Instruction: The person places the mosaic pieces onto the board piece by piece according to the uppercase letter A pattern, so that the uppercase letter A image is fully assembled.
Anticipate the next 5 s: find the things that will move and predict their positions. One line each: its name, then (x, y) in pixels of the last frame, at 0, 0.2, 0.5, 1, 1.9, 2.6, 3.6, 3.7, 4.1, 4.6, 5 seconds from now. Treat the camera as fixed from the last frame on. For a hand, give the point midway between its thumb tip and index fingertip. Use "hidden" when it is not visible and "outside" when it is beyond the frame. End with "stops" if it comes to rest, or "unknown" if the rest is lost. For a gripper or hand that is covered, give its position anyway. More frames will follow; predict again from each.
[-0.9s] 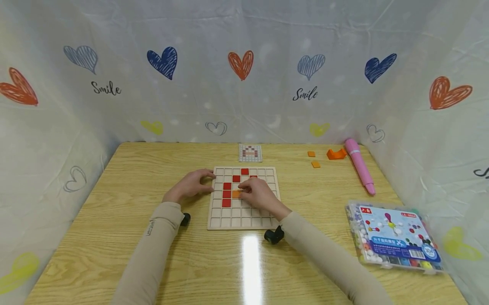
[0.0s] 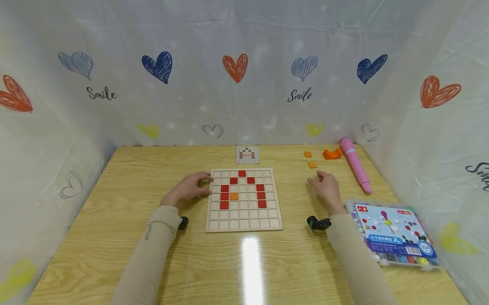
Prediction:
orange square mosaic tile: (313, 164) (313, 164) (313, 164) (312, 164) (312, 166) (290, 171) (253, 189) (251, 189) (247, 191) (243, 195) (243, 196)
right hand: (312, 175) (315, 173) (314, 168) (312, 165) (311, 165) (287, 170) (249, 190) (247, 189) (243, 191) (240, 195) (240, 196)

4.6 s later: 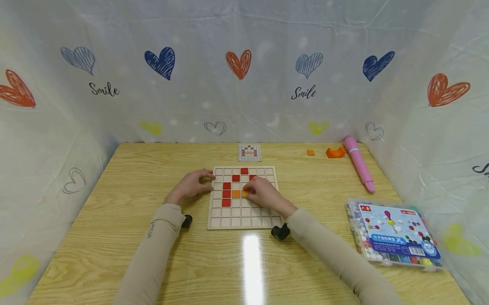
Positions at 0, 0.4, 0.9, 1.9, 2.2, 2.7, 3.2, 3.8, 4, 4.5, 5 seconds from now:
orange square mosaic tile: (310, 152) (310, 152) (310, 152) (310, 152) (310, 152) (306, 155) (303, 158) (301, 161) (300, 161) (290, 165) (276, 180)
right hand: (242, 193) (242, 194) (242, 193) (311, 159) (309, 156) (304, 154) (302, 158) (299, 160) (298, 161) (288, 165) (274, 180)

